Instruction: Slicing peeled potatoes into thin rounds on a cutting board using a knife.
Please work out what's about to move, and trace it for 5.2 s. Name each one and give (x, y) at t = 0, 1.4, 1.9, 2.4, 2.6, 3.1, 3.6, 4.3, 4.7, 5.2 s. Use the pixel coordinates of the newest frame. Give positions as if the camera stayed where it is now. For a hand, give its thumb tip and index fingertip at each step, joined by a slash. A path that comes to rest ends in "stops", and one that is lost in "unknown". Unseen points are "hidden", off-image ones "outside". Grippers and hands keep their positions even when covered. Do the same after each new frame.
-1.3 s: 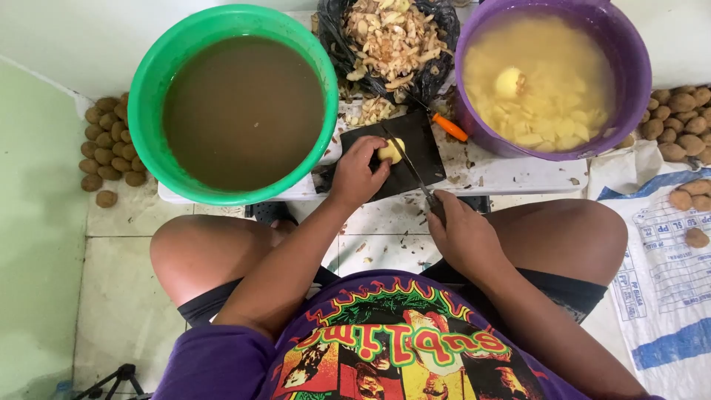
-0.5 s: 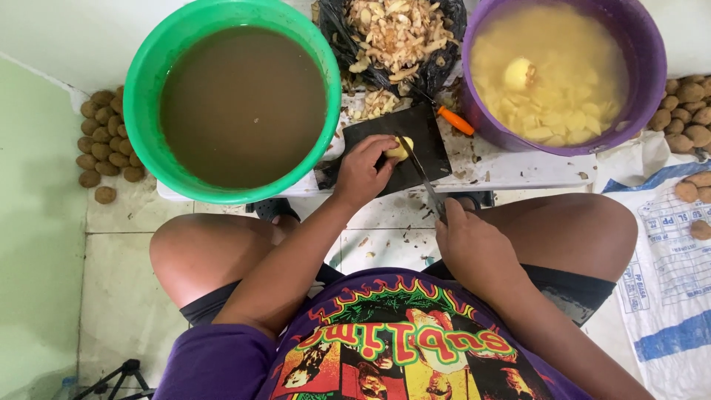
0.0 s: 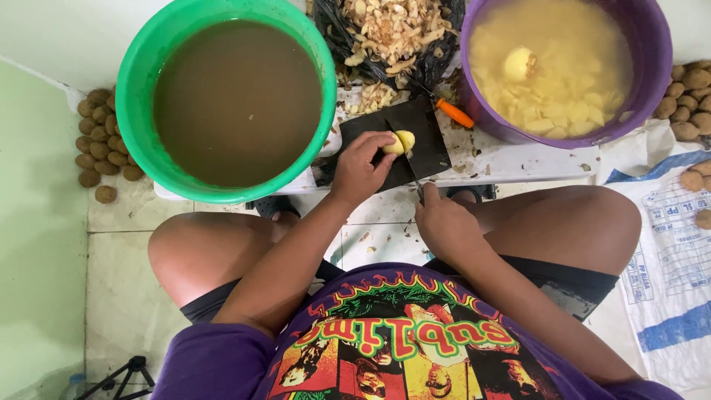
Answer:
dark-handled kitchen knife: (408, 164) (442, 135) (415, 159) (402, 159) (400, 160) (400, 163) (405, 175) (417, 180) (412, 171) (404, 177)
peeled potato: (399, 142) (388, 143) (383, 147) (381, 146) (380, 145) (380, 145) (390, 143) (382, 149) (384, 146) (388, 152)
left hand: (394, 152)/(395, 141) (392, 154)/(387, 128) (381, 157)/(383, 129) (376, 160)/(377, 138) (376, 159)/(376, 140) (377, 159)/(376, 141) (372, 156)/(393, 146) (377, 166)/(380, 134) (381, 162)/(377, 138) (379, 158)/(393, 139)
right hand: (421, 206)/(431, 194) (444, 185)/(459, 162) (425, 195)/(431, 177) (419, 202)/(425, 182) (420, 203)/(425, 182) (418, 207)/(425, 189) (418, 214)/(426, 197) (428, 221)/(437, 205) (425, 212)/(433, 195) (416, 217)/(425, 197)

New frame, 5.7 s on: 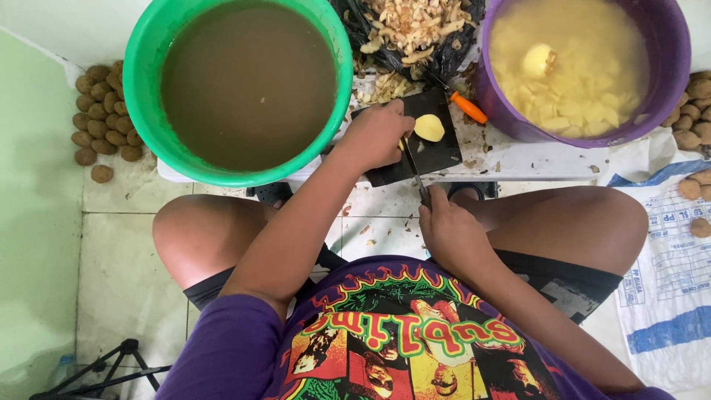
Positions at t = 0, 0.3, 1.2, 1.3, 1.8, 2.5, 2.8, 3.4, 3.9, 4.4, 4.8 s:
dark-handled kitchen knife: (414, 169) (412, 168) (411, 166) (409, 163) (414, 169) (440, 188) (443, 179) (445, 185) (436, 188) (433, 171) (433, 171)
peeled potato: (401, 142) (403, 139) (400, 138) (397, 138) (404, 144) (399, 139) (403, 141) (396, 133) (389, 131) (392, 143) (383, 149)
peeled potato chunk: hidden hidden hidden hidden hidden hidden hidden (405, 156) (413, 143) (416, 127) (416, 127)
left hand: (393, 148)/(402, 137) (394, 147)/(401, 137) (392, 153)/(415, 113) (384, 147)/(391, 97) (396, 154)/(406, 140) (396, 150)/(402, 128) (396, 150)/(398, 136) (391, 147)/(396, 126) (391, 140)/(392, 126) (383, 152)/(385, 151) (382, 157)/(380, 150)
right hand: (422, 209)/(432, 193) (420, 206)/(428, 193) (419, 203)/(427, 193) (418, 204)/(425, 194) (423, 205)/(431, 193) (459, 233)/(465, 217) (462, 227)/(468, 210) (464, 231)/(470, 212) (461, 231)/(464, 210) (450, 211)/(457, 193) (446, 210)/(453, 190)

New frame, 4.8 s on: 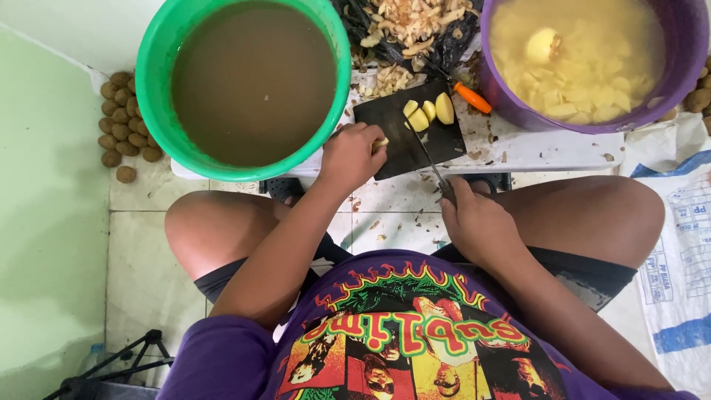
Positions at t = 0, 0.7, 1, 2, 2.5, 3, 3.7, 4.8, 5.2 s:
dark-handled kitchen knife: (431, 162) (406, 168) (406, 168) (409, 175) (408, 176) (418, 184) (416, 178) stops
right hand: (444, 201)/(453, 181) (427, 209)/(431, 193) (426, 210)/(429, 193) (429, 215)/(432, 199) (423, 214)/(430, 198) (437, 222)/(442, 207) (437, 220)/(442, 205) (433, 219)/(434, 203) (428, 220)/(433, 204)

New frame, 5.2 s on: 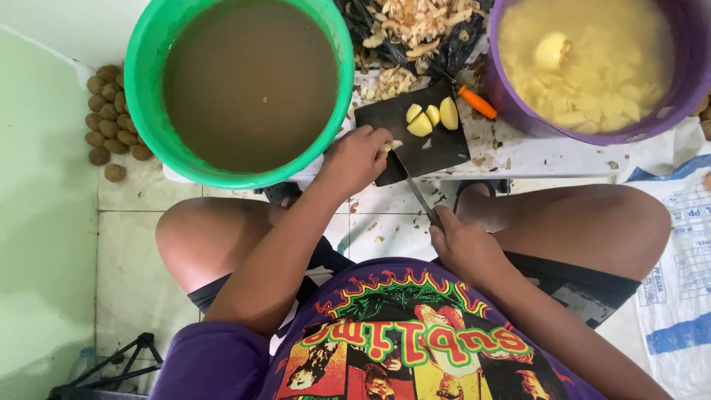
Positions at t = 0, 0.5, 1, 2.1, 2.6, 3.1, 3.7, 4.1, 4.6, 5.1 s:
left hand: (384, 155)/(386, 145) (382, 156)/(381, 143) (383, 159)/(376, 154) (383, 157)/(377, 153) (383, 157)/(379, 149) (382, 157)/(388, 140) (381, 157)/(376, 156) stops
right hand: (432, 230)/(437, 213) (447, 238)/(450, 223) (445, 237)/(447, 220) (437, 230)/(440, 215) (434, 229)/(439, 213) (445, 239)/(448, 222) (445, 236)/(446, 220) (446, 234)/(446, 219) (444, 237)/(446, 220) (439, 230)/(442, 216)

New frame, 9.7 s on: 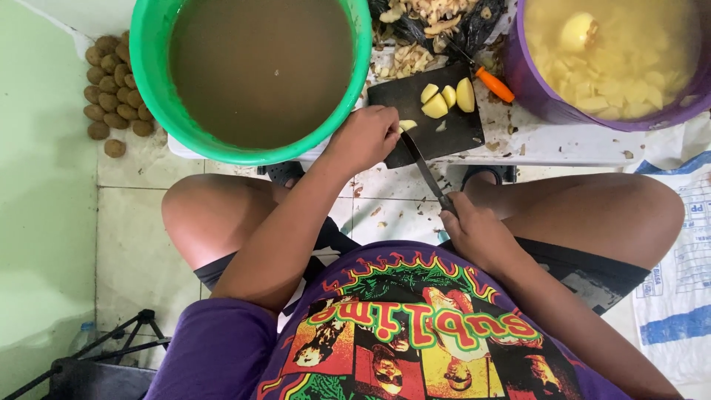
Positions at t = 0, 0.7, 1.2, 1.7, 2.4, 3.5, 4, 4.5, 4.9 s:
left hand: (395, 139)/(389, 135) (396, 137)/(402, 128) (398, 138)/(401, 128) (396, 139)/(390, 135) (395, 138)/(389, 135) (395, 138)/(399, 125) (397, 139)/(398, 126) (396, 139)/(390, 135) (395, 139)/(388, 135)

